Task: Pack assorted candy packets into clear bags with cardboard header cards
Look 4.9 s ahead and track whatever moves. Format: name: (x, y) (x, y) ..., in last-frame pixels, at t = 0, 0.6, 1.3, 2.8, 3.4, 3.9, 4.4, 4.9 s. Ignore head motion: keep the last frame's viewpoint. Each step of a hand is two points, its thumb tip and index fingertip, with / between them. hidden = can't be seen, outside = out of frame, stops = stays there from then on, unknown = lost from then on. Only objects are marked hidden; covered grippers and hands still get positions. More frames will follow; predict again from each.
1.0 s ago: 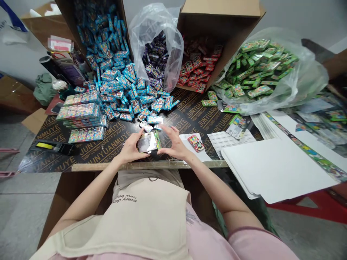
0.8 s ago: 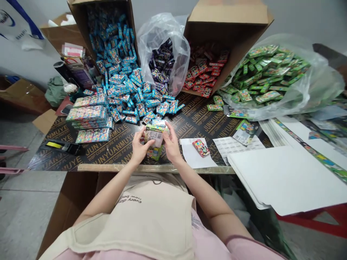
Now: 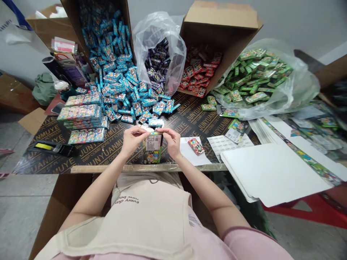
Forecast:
clear bag of assorted candy packets: (153, 147) (153, 148) (154, 148) (129, 139) (148, 140) (152, 148) (151, 150) (152, 151)
left hand: (150, 134)/(148, 135) (150, 137)/(149, 139) (150, 136)/(156, 136) (137, 153)/(145, 142) (147, 132)/(147, 128) (151, 137)/(151, 133) (152, 139)/(149, 140) (150, 147)/(152, 143)
right hand: (162, 131)/(158, 131) (165, 137)/(161, 132) (200, 139)/(198, 140) (187, 138)/(187, 139) (189, 135)/(189, 135) (156, 132)/(161, 125) (155, 137)/(161, 129) (162, 147)/(160, 144)

